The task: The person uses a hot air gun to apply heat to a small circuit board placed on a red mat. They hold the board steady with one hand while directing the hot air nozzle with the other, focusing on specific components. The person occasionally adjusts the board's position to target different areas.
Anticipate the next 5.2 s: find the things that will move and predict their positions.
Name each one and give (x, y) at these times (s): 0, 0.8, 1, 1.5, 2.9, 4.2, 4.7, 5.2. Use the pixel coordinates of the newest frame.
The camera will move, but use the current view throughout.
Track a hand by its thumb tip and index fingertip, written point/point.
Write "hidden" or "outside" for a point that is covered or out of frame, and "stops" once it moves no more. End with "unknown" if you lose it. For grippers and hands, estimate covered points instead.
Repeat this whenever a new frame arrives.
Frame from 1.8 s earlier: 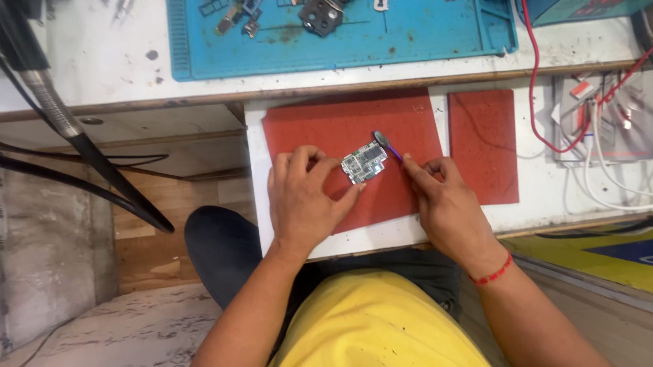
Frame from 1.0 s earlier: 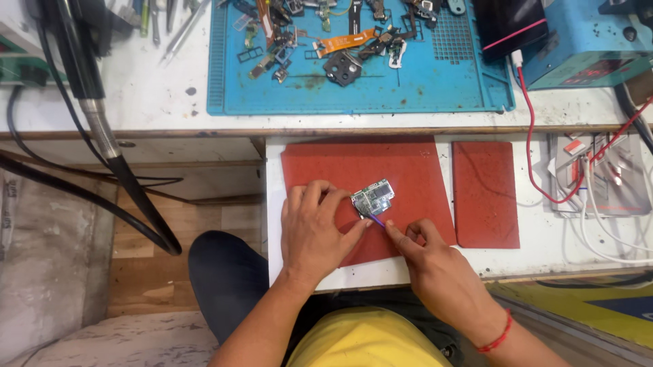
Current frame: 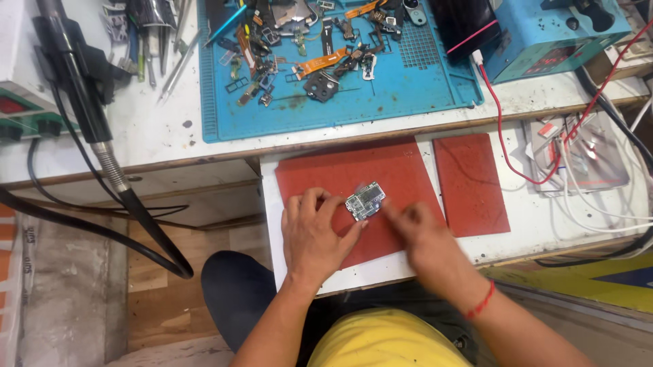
purple toothbrush: (383, 204) (381, 202) (376, 208) (375, 210) (377, 222) (383, 205) (391, 193) (385, 203)
right hand: (413, 238)/(383, 199) (410, 236)/(383, 203) (409, 239)/(383, 207) (402, 240)/(380, 208) (410, 250)/(383, 215) (410, 234)/(388, 200) (410, 220)/(396, 191) (408, 228)/(389, 197)

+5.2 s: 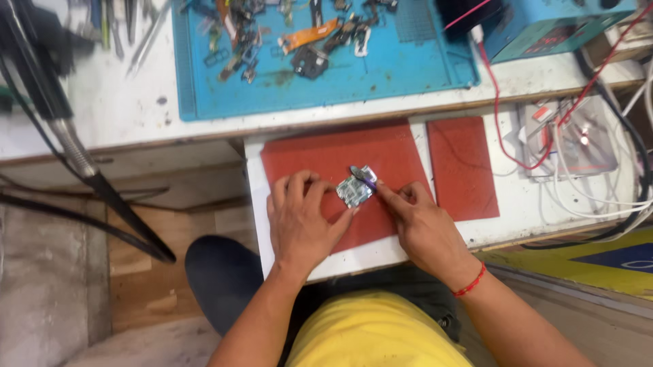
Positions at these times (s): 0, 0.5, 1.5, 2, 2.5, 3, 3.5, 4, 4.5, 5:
purple toothbrush: (373, 187) (362, 196) (368, 193) (381, 192) (374, 183) (445, 160) (442, 168) (453, 171) stops
black hot air gun with hose: (36, 73) (36, 73) (36, 73) (36, 73) (36, 73) (36, 73) (168, 167) (342, 220) (275, 215) (280, 220)
left hand: (355, 210)/(333, 187) (353, 212)/(334, 184) (352, 211)/(334, 186) (354, 212)/(335, 187) (354, 211)/(334, 188) (153, 133)/(88, 116) (194, 173)/(167, 150) (309, 268)/(288, 274) (280, 197)/(291, 196) (288, 202)/(293, 204)
right hand: (398, 212)/(378, 180) (392, 223)/(363, 192) (398, 222)/(371, 192) (400, 218)/(383, 185) (401, 219)/(378, 182) (457, 187)/(456, 163) (450, 192)/(461, 168) (354, 229)/(361, 196) (371, 202)/(366, 158) (377, 189)/(365, 165)

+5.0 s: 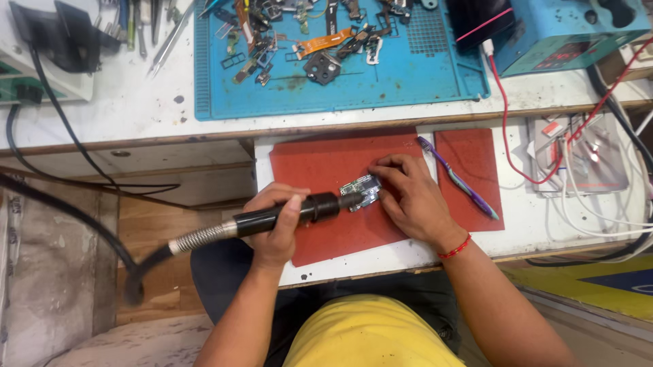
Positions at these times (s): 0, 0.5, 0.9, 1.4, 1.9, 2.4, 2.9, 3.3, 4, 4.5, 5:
black hot air gun with hose: (286, 214) (281, 210) (288, 216) (294, 228) (275, 214) (288, 224) (286, 221) (284, 220) (277, 226) (278, 219) (288, 221)
left hand: (295, 199)/(300, 202) (283, 191)/(290, 195) (299, 200)/(302, 200) (333, 203)/(336, 189) (307, 190)/(311, 180) (335, 212)/(333, 196) (325, 201)/(322, 191) (329, 202)/(327, 191) (316, 197)/(314, 188) (301, 192)/(305, 185) (326, 201)/(327, 195)
right hand: (383, 194)/(373, 169) (384, 192)/(374, 170) (382, 195)/(373, 167) (359, 219)/(363, 183) (384, 192)/(374, 167) (382, 196)/(374, 172) stops

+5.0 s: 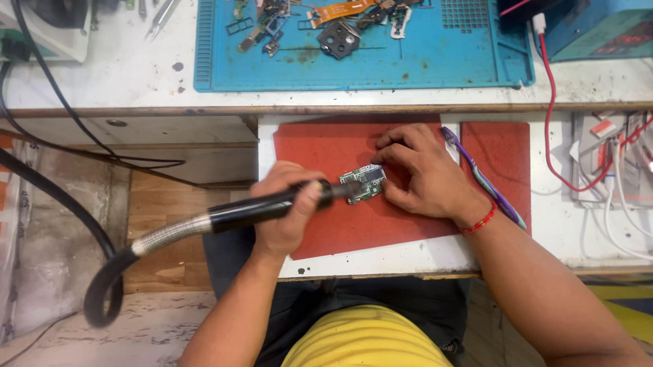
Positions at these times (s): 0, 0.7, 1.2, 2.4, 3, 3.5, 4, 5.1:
small green circuit board: (363, 183) (362, 179) (364, 177) (359, 177) (359, 174) (363, 171) stops
black hot air gun with hose: (270, 206) (283, 214) (277, 204) (274, 203) (274, 208) (267, 201) (279, 206) (277, 208)
left hand: (321, 186)/(324, 180) (333, 195)/(329, 179) (322, 178)/(321, 168) (319, 178)/(314, 163) (318, 187)/(315, 173) (304, 171)/(301, 160) (330, 190)/(327, 175) (325, 191)/(323, 175)
right hand: (386, 184)/(378, 161) (388, 180)/(378, 157) (387, 178)/(379, 154) (383, 179)/(376, 156) (384, 179)/(379, 154) (385, 173)/(381, 150) (383, 185)/(368, 151) (385, 186)/(370, 153)

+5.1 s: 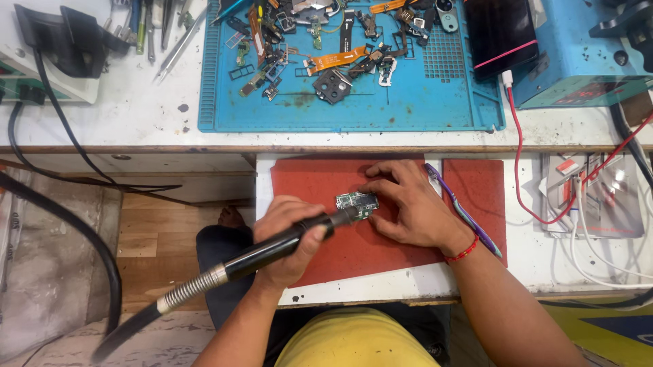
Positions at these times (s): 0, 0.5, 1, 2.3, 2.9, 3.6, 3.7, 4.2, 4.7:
left hand: (323, 230)/(320, 212) (309, 217)/(306, 204) (323, 230)/(320, 218) (311, 216)/(305, 199) (319, 223)/(315, 208) (313, 223)/(309, 209) (325, 234)/(318, 214) (333, 243)/(326, 219) (328, 238)/(322, 213)

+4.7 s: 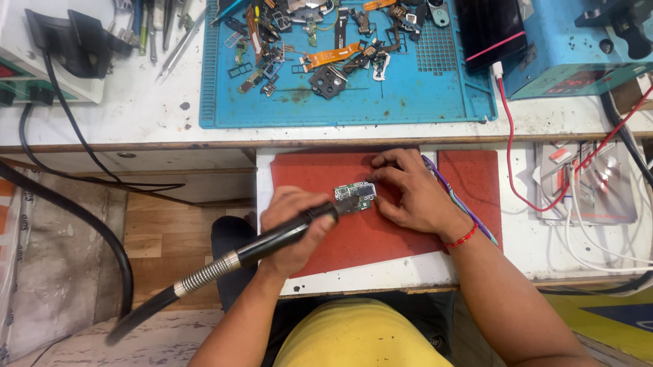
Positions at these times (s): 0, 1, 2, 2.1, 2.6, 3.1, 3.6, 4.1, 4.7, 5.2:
black hot air gun with hose: (286, 234) (274, 227) (271, 225) (273, 226) (270, 225) (276, 227) (278, 234) stops
left hand: (332, 222)/(326, 200) (315, 208)/(313, 195) (314, 204)/(312, 189) (316, 206)/(315, 191) (311, 202)/(308, 190) (319, 208)/(317, 196) (326, 223)/(326, 205) (318, 214)/(315, 199) (329, 217)/(323, 200) (326, 218)/(321, 203)
right hand: (380, 201)/(371, 178) (370, 218)/(362, 185) (406, 305)/(404, 276) (406, 301)/(403, 274) (398, 202)/(400, 183) (385, 206)/(375, 182) (383, 207)/(379, 182) (383, 205)/(378, 180) stops

